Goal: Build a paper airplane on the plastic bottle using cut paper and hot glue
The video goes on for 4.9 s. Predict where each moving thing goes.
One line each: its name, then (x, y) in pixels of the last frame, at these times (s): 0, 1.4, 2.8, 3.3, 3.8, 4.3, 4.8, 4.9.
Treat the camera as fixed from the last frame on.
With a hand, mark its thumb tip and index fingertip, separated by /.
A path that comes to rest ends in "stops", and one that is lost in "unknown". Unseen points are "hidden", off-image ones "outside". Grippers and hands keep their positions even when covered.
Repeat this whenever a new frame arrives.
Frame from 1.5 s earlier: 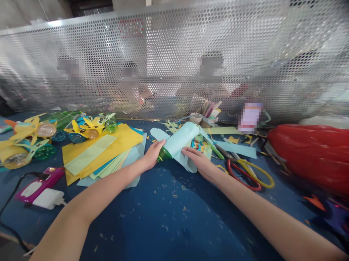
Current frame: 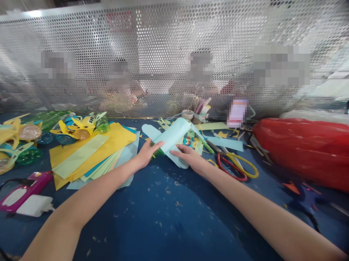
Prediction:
green bottle airplane wrapped in light blue paper: (171, 136) (176, 136) hidden (155, 129) stops
short light green paper strip: hidden hidden (172, 142) (175, 144) (167, 143) (164, 149) stops
right hand: (170, 151)/(169, 150) (200, 128)/(197, 132) (174, 153)/(174, 150) (175, 149)/(177, 152) (176, 151)/(174, 151) (176, 151)/(177, 151) (173, 158)/(170, 157) (174, 158)/(169, 158)

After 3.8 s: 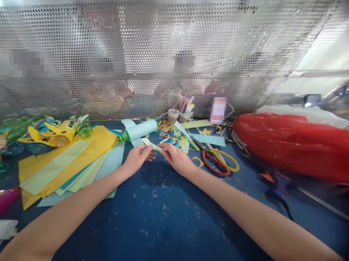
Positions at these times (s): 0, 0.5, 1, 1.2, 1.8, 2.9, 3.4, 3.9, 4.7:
short light green paper strip: (152, 144) (150, 151) (150, 151) (150, 150) (149, 151) (152, 156) (154, 158) (153, 158) (156, 166)
light green pen: (191, 141) (191, 141) (191, 141) (191, 141) (191, 141) (191, 125) (184, 130) (172, 135) (173, 137)
left hand: (152, 145)/(153, 151) (151, 145)/(152, 146) (150, 144)/(152, 147) (149, 143)/(151, 147) (147, 143)/(150, 146) (153, 150)/(151, 142) (155, 152)/(152, 142) (156, 151)/(151, 147) (158, 160)/(159, 153)
right hand: (161, 152)/(159, 152) (161, 152)/(162, 152) (159, 159)/(155, 159) (160, 159)/(155, 160) (162, 155)/(159, 154) (188, 121)/(191, 125) (184, 125)/(187, 129) (180, 129)/(180, 131) (181, 129)/(180, 132)

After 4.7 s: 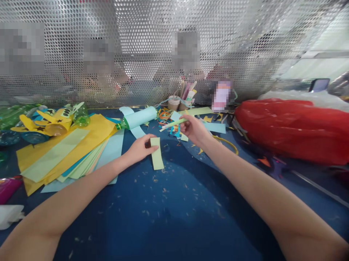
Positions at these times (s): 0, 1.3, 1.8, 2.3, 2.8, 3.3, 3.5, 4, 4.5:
short light green paper strip: (156, 153) (157, 160) (157, 161) (157, 161) (157, 156) stops
light green pen: (173, 124) (187, 125) (187, 125) (185, 122) (180, 124) (168, 130) (167, 132) (169, 136) (169, 139)
short light blue paper strip: (176, 117) (176, 117) (190, 111) (185, 113) (181, 118) stops
left hand: (158, 147)/(159, 141) (157, 146)/(160, 145) (157, 146)/(159, 146) (157, 147)/(159, 146) (155, 143)/(157, 143) (153, 142)/(153, 142) (152, 141)/(154, 140) (158, 143)/(159, 141) (158, 146)/(157, 148)
right hand: (182, 115)/(181, 119) (193, 124)/(186, 122) (191, 123)/(186, 121) (188, 124)/(183, 123) (179, 126)/(176, 123) (172, 123)/(169, 127) (170, 126)/(169, 130) (165, 134)/(170, 135) (160, 139)/(166, 141)

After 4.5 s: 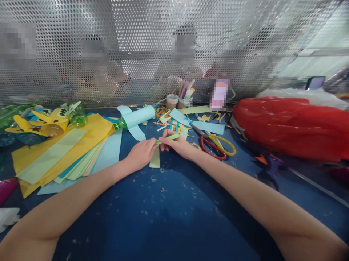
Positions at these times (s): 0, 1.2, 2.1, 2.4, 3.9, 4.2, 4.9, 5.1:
light green pen: (167, 138) (178, 131) (170, 140) (168, 141) (171, 138) (169, 140) (169, 139) (173, 137)
left hand: (156, 146)/(155, 148) (150, 164)/(159, 157) (156, 165)/(162, 152) stops
right hand: (158, 138)/(164, 141) (173, 125)/(173, 129) (158, 138)/(166, 141) (157, 139)/(164, 142) (162, 136)/(168, 139) (158, 139)/(165, 141) (161, 136)/(168, 140) (166, 134)/(172, 137)

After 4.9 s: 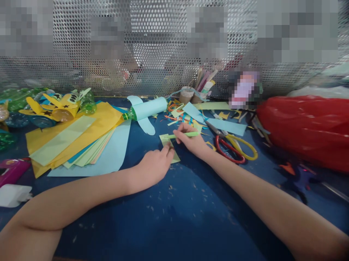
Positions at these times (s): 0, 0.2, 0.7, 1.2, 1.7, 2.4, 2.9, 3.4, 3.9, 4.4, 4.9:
short light green paper strip: (170, 148) (170, 148) (170, 148) (170, 148) (175, 150) (171, 156) (171, 156) (174, 152) stops
light green pen: (183, 135) (187, 133) (185, 134) (188, 131) (189, 130) (189, 130) (190, 129) (190, 129) (187, 133) (183, 137) (182, 137)
left hand: (165, 160)/(173, 147) (165, 160)/(173, 147) (165, 161)/(173, 148) (166, 159)/(176, 147) (173, 149)/(173, 150) (175, 143)/(173, 143) (164, 139)/(163, 138) (170, 153)/(171, 148) (161, 161)/(172, 154) stops
right hand: (174, 131)/(181, 135) (179, 129)/(186, 133) (177, 132)/(183, 134) (180, 126)/(186, 132) (180, 124)/(186, 131) (182, 120)/(186, 129) (183, 120)/(183, 126) (183, 121)/(183, 127) (175, 130)/(182, 134) (170, 134)/(178, 138) (170, 133)/(178, 137)

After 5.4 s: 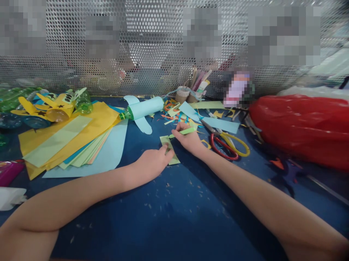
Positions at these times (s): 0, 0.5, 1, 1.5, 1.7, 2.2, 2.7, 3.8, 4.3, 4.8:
light green pen: (183, 132) (184, 132) (184, 130) (180, 134) (180, 134) (184, 131) (184, 131) (175, 133) (169, 131) (162, 137)
left hand: (157, 162)/(170, 151) (159, 162)/(171, 151) (160, 160)/(169, 152) (160, 159)/(169, 153) (159, 159)/(169, 153) (159, 160)/(170, 152) (159, 159)/(171, 150) (153, 132)/(155, 124) (153, 127)/(159, 126) (141, 119)/(157, 126)
right hand: (173, 130)/(179, 133) (175, 131)/(182, 134) (174, 125)/(182, 131) (166, 133)/(175, 136) (166, 134)/(175, 136) (177, 130)/(183, 132) (176, 130)/(183, 133) (171, 127)/(177, 132) (171, 127)/(170, 131) (165, 135)/(162, 136)

